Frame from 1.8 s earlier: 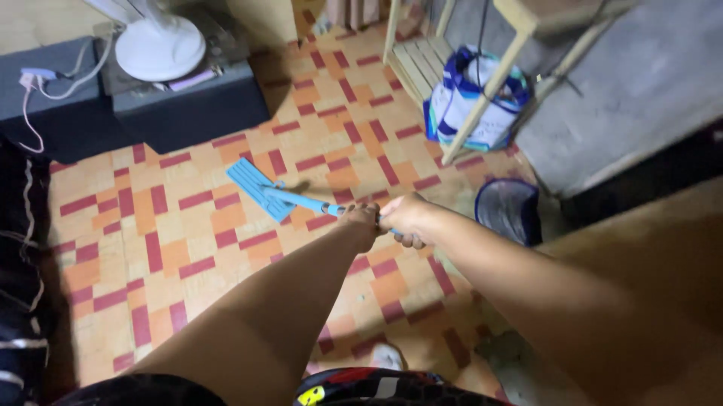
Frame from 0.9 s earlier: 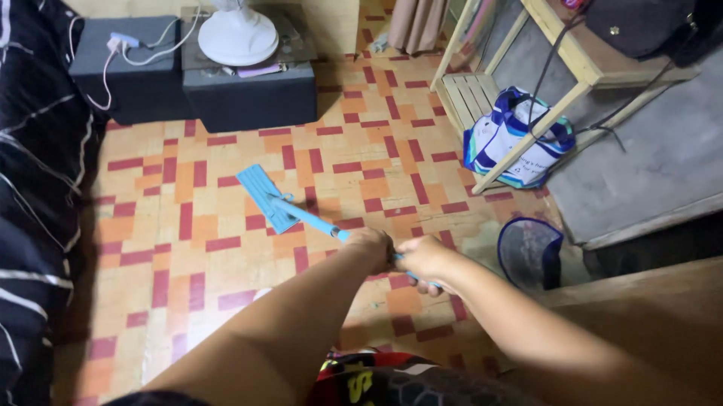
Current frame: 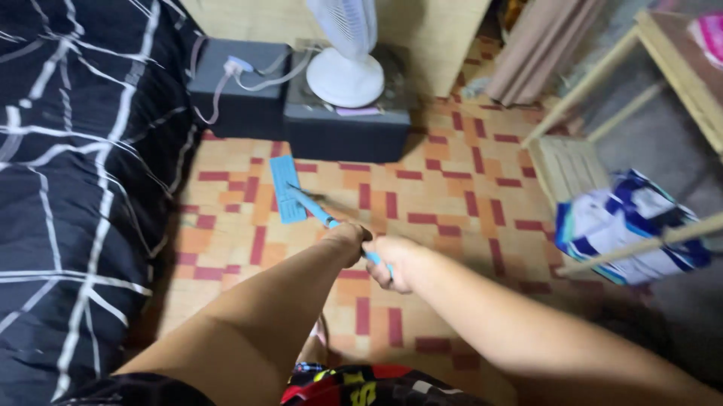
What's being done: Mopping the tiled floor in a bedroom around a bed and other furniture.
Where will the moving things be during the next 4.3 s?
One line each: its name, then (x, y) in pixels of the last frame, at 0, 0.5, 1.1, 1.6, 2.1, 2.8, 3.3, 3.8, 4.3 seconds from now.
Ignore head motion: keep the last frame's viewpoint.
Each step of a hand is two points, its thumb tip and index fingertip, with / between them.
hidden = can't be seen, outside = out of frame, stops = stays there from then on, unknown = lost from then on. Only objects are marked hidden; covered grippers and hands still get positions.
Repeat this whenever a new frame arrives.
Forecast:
blue flat mop: (313, 208) (290, 164) (428, 325) (369, 271) (273, 194) (227, 133) (373, 186) (512, 251) (455, 241)
left hand: (353, 254)/(356, 247) (345, 210)/(346, 204) (534, 385)/(526, 358) (429, 309)/(421, 303) (322, 235)/(324, 222) (281, 164)/(279, 151) (448, 205)/(434, 192) (587, 270)/(548, 265) (517, 266)/(494, 237)
right hand: (364, 244)/(367, 253) (340, 178)/(344, 187) (572, 391)/(556, 374) (453, 307)/(461, 313) (319, 210)/(318, 215) (267, 150)/(272, 157) (457, 193)/(449, 191) (626, 258)/(603, 252) (514, 244)/(518, 248)

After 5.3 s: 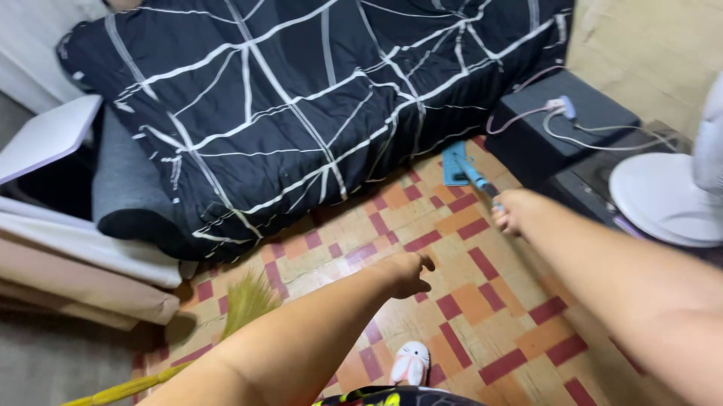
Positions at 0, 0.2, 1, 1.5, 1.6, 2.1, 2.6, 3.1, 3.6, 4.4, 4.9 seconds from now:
blue flat mop: (474, 178) (468, 210) outside outside outside (378, 312) outside outside outside outside outside
left hand: (426, 290)/(431, 267) (458, 312)/(462, 270) outside outside outside outside outside outside outside outside outside
right hand: (492, 202)/(496, 205) (492, 252)/(498, 258) outside outside outside (397, 351)/(392, 363) outside outside outside outside outside

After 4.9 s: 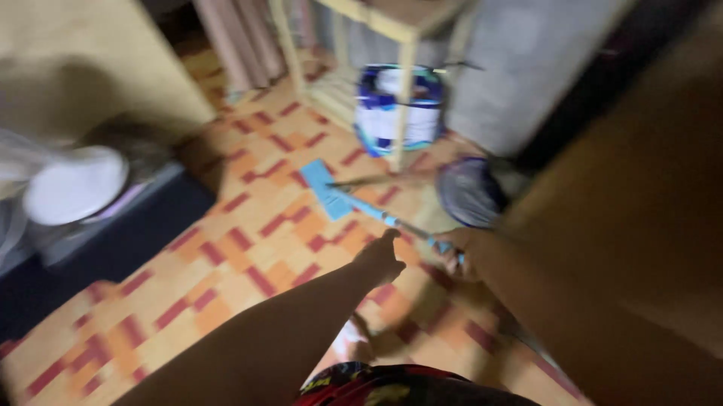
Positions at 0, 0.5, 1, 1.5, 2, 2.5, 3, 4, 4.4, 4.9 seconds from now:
blue flat mop: (366, 208) (482, 311) (441, 250) (365, 141) (331, 92) (398, 162) (468, 264) (461, 403) outside outside
left hand: (401, 269)/(393, 236) (572, 405)/(561, 380) (496, 313)/(513, 297) (402, 192)/(405, 192) (359, 131)/(368, 116) (447, 199)/(448, 182) (560, 280)/(550, 280) (565, 388)/(530, 363) outside outside
right hand: (418, 249)/(426, 257) (601, 400)/(589, 393) (499, 300)/(498, 307) (406, 171)/(408, 176) (359, 117)/(358, 117) (460, 179)/(466, 187) (587, 274)/(582, 278) (568, 394)/(571, 395) outside outside

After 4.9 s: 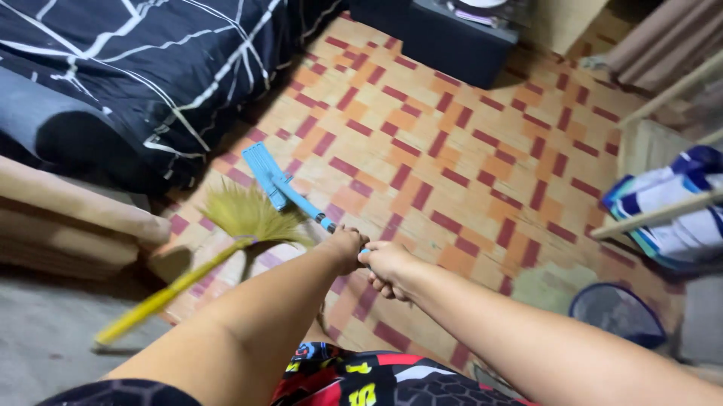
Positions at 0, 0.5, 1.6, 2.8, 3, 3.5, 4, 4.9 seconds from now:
blue flat mop: (302, 204) (276, 142) (498, 243) (512, 31) (520, 28) (588, 37) (629, 48) (676, 90)
left hand: (364, 264)/(365, 249) (358, 198)/(352, 188) (508, 339)/(512, 326) (522, 101)/(519, 99) (537, 96)/(535, 95) (627, 91)/(614, 91) (667, 94)/(655, 89) (714, 133)/(691, 124)
right hand: (361, 257)/(359, 251) (347, 176)/(344, 178) (537, 332)/(533, 329) (547, 59)/(547, 61) (562, 56)/(562, 60) (662, 57)/(655, 58) (706, 65)/(690, 68) outside

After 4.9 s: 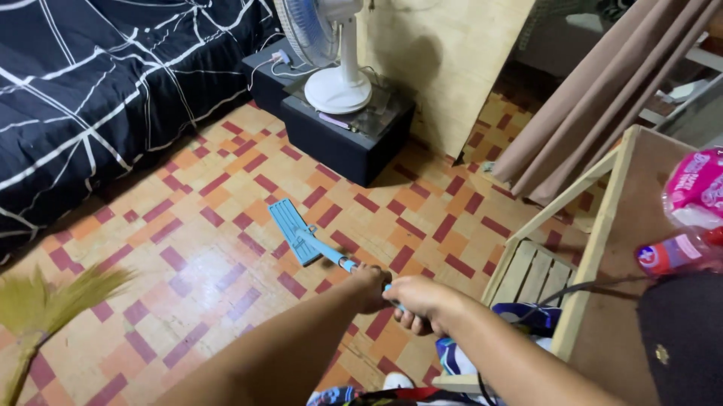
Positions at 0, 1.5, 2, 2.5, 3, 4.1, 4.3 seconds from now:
blue flat mop: (325, 251) (241, 122) (209, 77) (193, 45) (169, 29) outside outside
left hand: (398, 307)/(389, 288) (279, 169)/(283, 162) (244, 122)/(251, 117) (222, 88)/(233, 84) (201, 68)/(211, 67) outside outside
right hand: (386, 295)/(389, 297) (264, 148)/(264, 147) (228, 96)/(228, 95) (197, 45)/(195, 43) (182, 35)/(180, 35) outside outside

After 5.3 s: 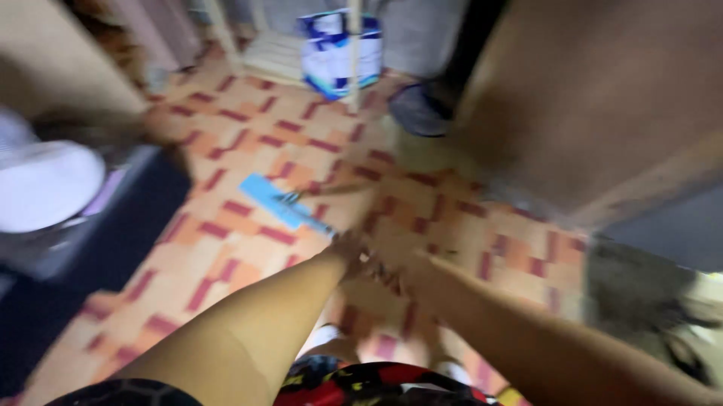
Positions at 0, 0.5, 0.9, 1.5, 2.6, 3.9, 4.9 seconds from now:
blue flat mop: (311, 220) (306, 242) (421, 333) (401, 284) (352, 94) (458, 245) (426, 71)
left hand: (368, 270)/(363, 255) (334, 317)/(326, 277) outside/(536, 399) (450, 347)/(455, 335) (295, 188)/(292, 167) (490, 327)/(498, 313) (443, 114)/(455, 91)
right hand: (386, 258)/(390, 265) (354, 273)/(363, 279) outside (452, 346)/(455, 369) (364, 119)/(368, 119) (519, 317)/(518, 334) (444, 99)/(448, 100)

